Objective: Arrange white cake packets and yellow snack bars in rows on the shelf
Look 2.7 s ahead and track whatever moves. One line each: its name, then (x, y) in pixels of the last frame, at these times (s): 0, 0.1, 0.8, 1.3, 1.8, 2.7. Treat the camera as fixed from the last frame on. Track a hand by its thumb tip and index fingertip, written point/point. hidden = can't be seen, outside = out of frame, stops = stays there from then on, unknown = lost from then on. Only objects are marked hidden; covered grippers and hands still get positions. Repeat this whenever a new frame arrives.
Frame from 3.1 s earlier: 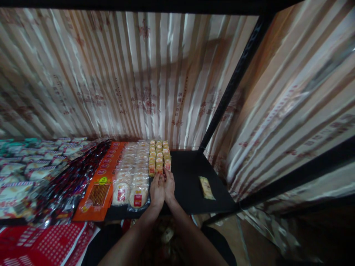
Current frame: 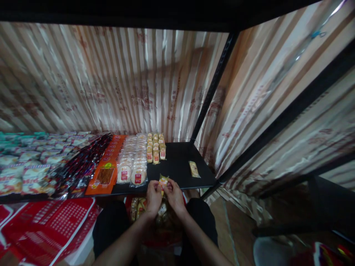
yellow snack bar with red label: (163, 182) (164, 178) (152, 160) (150, 159) (150, 158) (150, 161)
left hand: (158, 185)/(159, 184) (159, 182)/(160, 180) (154, 168)/(151, 164) (153, 166)/(153, 162) (153, 167)/(153, 163) (155, 172)/(155, 168)
right hand: (165, 186)/(165, 180) (165, 182)/(166, 177) (155, 164)/(153, 159) (155, 161)/(152, 156) (155, 163)/(152, 159) (156, 172)/(152, 167)

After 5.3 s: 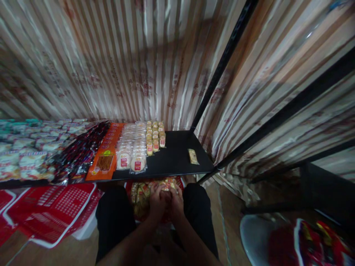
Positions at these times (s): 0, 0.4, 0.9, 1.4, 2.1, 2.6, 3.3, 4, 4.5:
yellow snack bar with red label: (165, 189) (163, 180) (162, 168) (163, 155) (157, 149) stops
left hand: (161, 192)/(165, 187) (157, 180)/(158, 172) (159, 169)/(158, 165) (161, 158)/(161, 152) (158, 157)/(159, 152) (158, 158)/(159, 152) (157, 174)/(162, 171) (158, 216)/(159, 217) unknown

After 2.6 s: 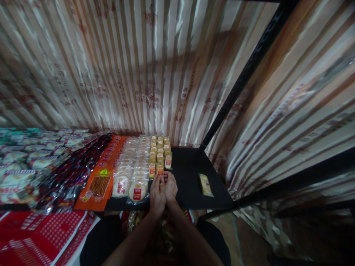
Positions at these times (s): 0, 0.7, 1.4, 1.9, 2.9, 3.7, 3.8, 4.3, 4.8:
yellow snack bar with red label: hidden hidden hidden (160, 236) (159, 185) (152, 177) stops
left hand: (161, 185)/(162, 177) (160, 209)/(166, 205) outside unknown
right hand: (163, 177)/(163, 175) (168, 204)/(164, 198) (161, 261)/(160, 262) (165, 245)/(163, 247) (159, 189)/(159, 183) (155, 181)/(154, 176) (155, 181)/(155, 174) (157, 183)/(154, 176) (160, 191)/(156, 186)

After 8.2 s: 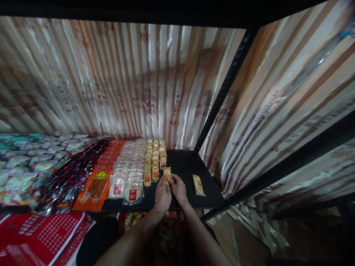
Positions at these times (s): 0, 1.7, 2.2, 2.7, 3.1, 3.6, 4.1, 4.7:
yellow snack bar with red label: (167, 174) (162, 164) (163, 164) (163, 168) stops
left hand: (167, 186)/(167, 177) (166, 176)/(164, 171) (167, 177)/(164, 171) (168, 200)/(168, 193) (160, 186)/(162, 173) (163, 157)/(158, 147) (163, 157)/(157, 149) (162, 157)/(156, 149)

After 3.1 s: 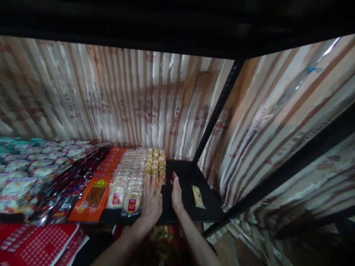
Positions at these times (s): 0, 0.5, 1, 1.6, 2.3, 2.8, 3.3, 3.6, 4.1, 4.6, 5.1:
yellow snack bar with red label: hidden hidden hidden hidden hidden hidden hidden hidden hidden (160, 235) (161, 218)
left hand: (160, 196)/(162, 182) (163, 167)/(158, 156) (163, 166)/(157, 158) (162, 166)/(156, 158) (165, 203)/(171, 195) (158, 258)/(162, 252) (164, 249)/(165, 238) (163, 256)/(164, 247) unknown
right hand: (177, 178)/(174, 172) (171, 155)/(167, 153) (170, 154)/(164, 152) (168, 153)/(162, 152) (178, 182)/(170, 177) unknown

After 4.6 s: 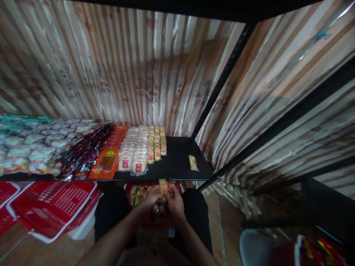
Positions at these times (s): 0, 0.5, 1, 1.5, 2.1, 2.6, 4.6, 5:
yellow snack bar with red label: (163, 187) (164, 176) (167, 160) (165, 154) stops
left hand: (165, 197)/(168, 189) (165, 184)/(167, 177) (165, 172)/(165, 162) (163, 170)/(165, 159) (162, 169)/(165, 159) (161, 171)/(165, 163) (156, 186)/(156, 191) (153, 186)/(154, 189)
right hand: (167, 192)/(167, 186) (165, 180)/(164, 176) (169, 162)/(168, 159) (167, 156)/(167, 153) (167, 156)/(167, 152) (168, 159)/(170, 155) unknown

